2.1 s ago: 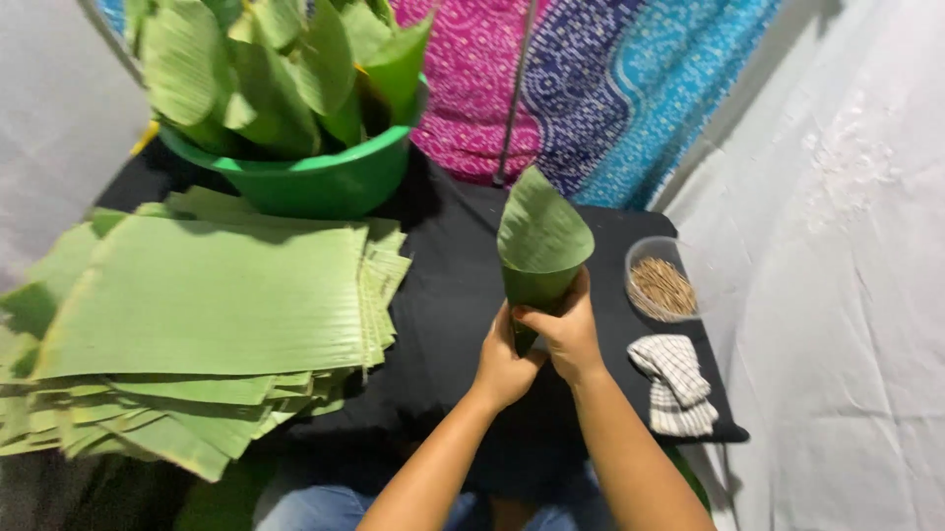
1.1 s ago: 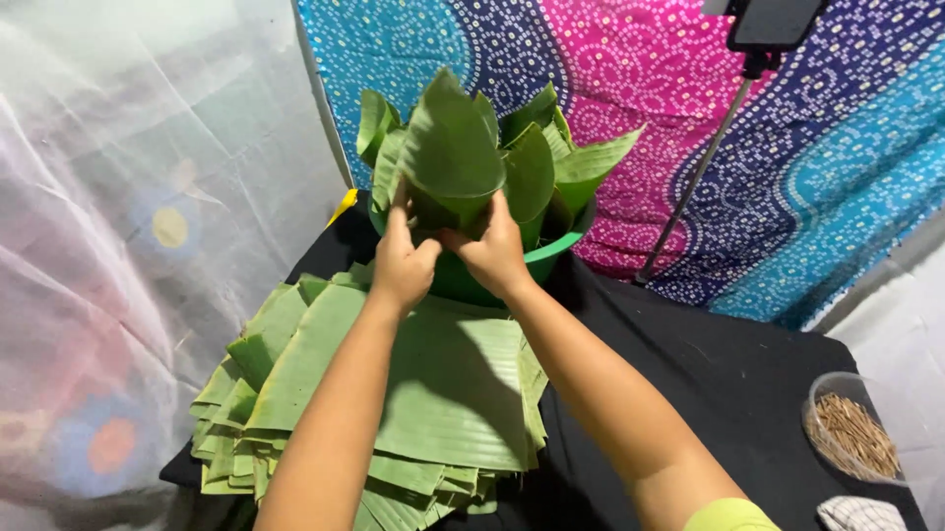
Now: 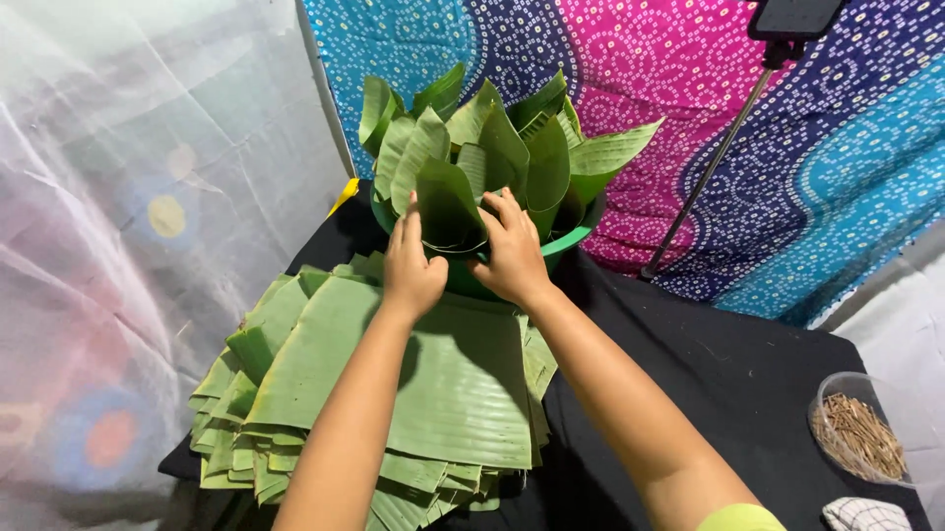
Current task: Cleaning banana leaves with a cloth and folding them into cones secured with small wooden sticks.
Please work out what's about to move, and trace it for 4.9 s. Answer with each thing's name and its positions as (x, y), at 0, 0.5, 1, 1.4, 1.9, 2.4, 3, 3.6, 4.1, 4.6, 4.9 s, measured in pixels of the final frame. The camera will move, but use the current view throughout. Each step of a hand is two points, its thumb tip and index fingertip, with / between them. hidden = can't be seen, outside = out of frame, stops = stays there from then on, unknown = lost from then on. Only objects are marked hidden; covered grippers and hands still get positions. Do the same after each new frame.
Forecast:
rectangular banana leaf sheet: (413, 376) (413, 376) (413, 376) (441, 424) (672, 525) outside (720, 515) (730, 514) (738, 510) (724, 516) (731, 523)
white checkered cloth: (867, 516) (867, 516) (867, 516) (867, 516) (867, 516) outside (813, 514) (782, 498) (611, 432) (772, 435) (802, 477)
left hand: (433, 259)/(416, 189) (380, 325)/(354, 275) (282, 395)/(250, 370) (300, 432)/(265, 402) (485, 512)/(488, 472) (572, 518)/(563, 477) (552, 499)/(538, 459) (551, 496)/(552, 469) (564, 504)/(556, 479) (559, 504)/(557, 487) (563, 528)/(559, 488)
right hand: (470, 261)/(474, 206) (488, 324)/(494, 272) (521, 414)/(527, 375) (554, 450)/(554, 412) outside/(751, 506) outside outside outside/(731, 513) (606, 481)/(577, 450) (747, 460)/(727, 435) (790, 507)/(757, 484)

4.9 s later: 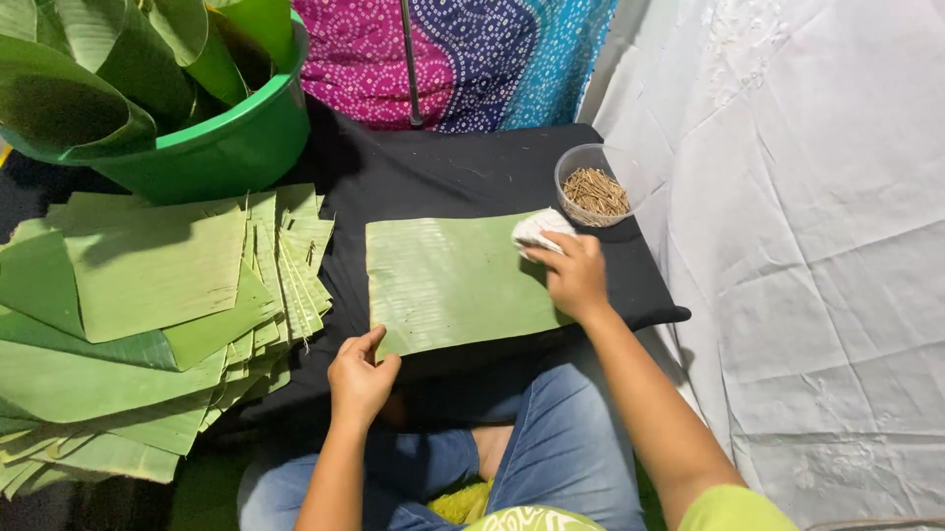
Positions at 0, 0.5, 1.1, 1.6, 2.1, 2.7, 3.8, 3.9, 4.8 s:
rectangular banana leaf sheet: (472, 280) (465, 287) (478, 329) (474, 270) (459, 270) (454, 270) (441, 268) (441, 269) (447, 277)
white checkered cloth: (540, 232) (627, 274) (650, 276) (650, 276) (650, 276) (609, 258) (514, 232) (476, 228) (485, 182)
left hand: (392, 360)/(382, 332) (394, 365)/(396, 355) (342, 365)/(349, 357) (317, 266)/(319, 261) (356, 281)/(315, 247) (372, 357)/(358, 329) (377, 364)/(379, 335) (380, 367)/(381, 334) (380, 373)/(383, 339)
right hand: (552, 261)/(526, 256) (607, 337)/(575, 295) (578, 347)/(574, 330) (591, 256)/(586, 265) (547, 242)/(556, 223) (603, 285)/(612, 256) (548, 263)/(527, 242) (520, 255)/(502, 238) (506, 221)/(501, 199)

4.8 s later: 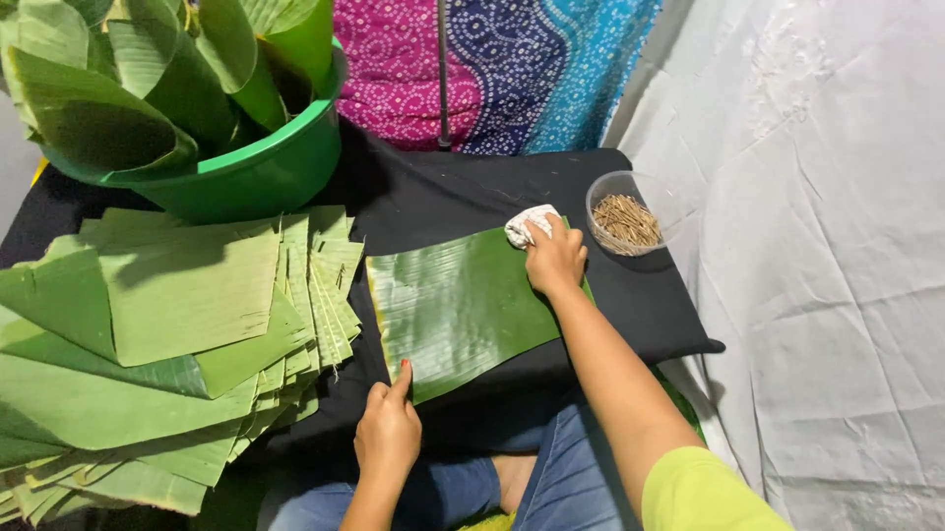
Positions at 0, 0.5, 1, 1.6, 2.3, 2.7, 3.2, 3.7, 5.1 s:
rectangular banana leaf sheet: (472, 307) (475, 303) (488, 306) (491, 320) (514, 360) (494, 325) (486, 316) (485, 309) (495, 299)
white checkered cloth: (530, 226) (583, 301) (645, 295) (656, 309) stops
left hand: (402, 405)/(406, 369) (403, 406)/(407, 370) (409, 429)/(414, 386) (414, 417)/(423, 406) (327, 328)/(334, 316) (366, 275)/(368, 272) (383, 271)/(387, 263) (400, 350)/(391, 323) (512, 356)/(478, 305)
right hand: (532, 248)/(527, 225) (591, 329)/(571, 302) (648, 316)/(640, 287) (597, 354)/(576, 319) (653, 276)/(645, 272) (577, 258)/(580, 241) (563, 257)/(565, 250) (531, 292)/(530, 269) (535, 301)/(526, 293)

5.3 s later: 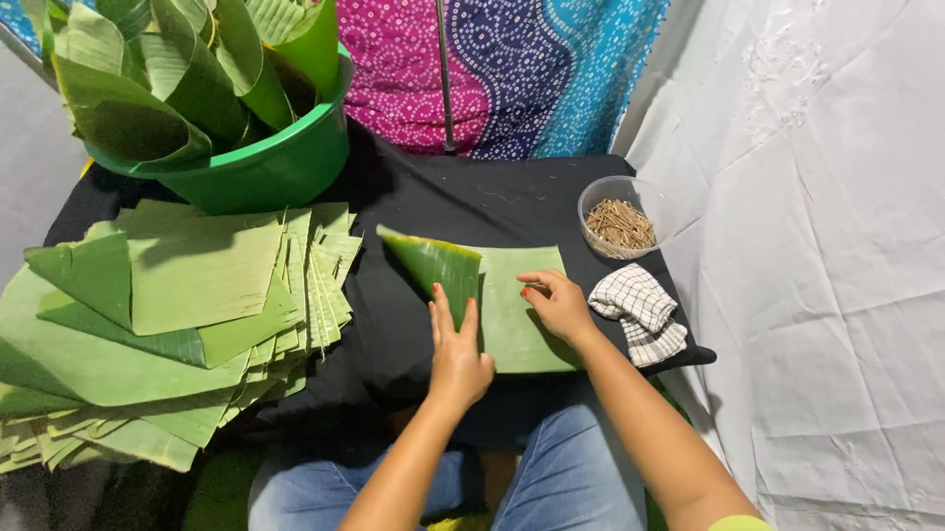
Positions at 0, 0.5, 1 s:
rectangular banana leaf sheet: (495, 302) (505, 363) (502, 363)
left hand: (482, 359)/(471, 303) (434, 363)/(463, 323) (463, 443)/(474, 424)
right hand: (528, 293)/(518, 280) (485, 293)/(487, 287) (489, 295)/(484, 283)

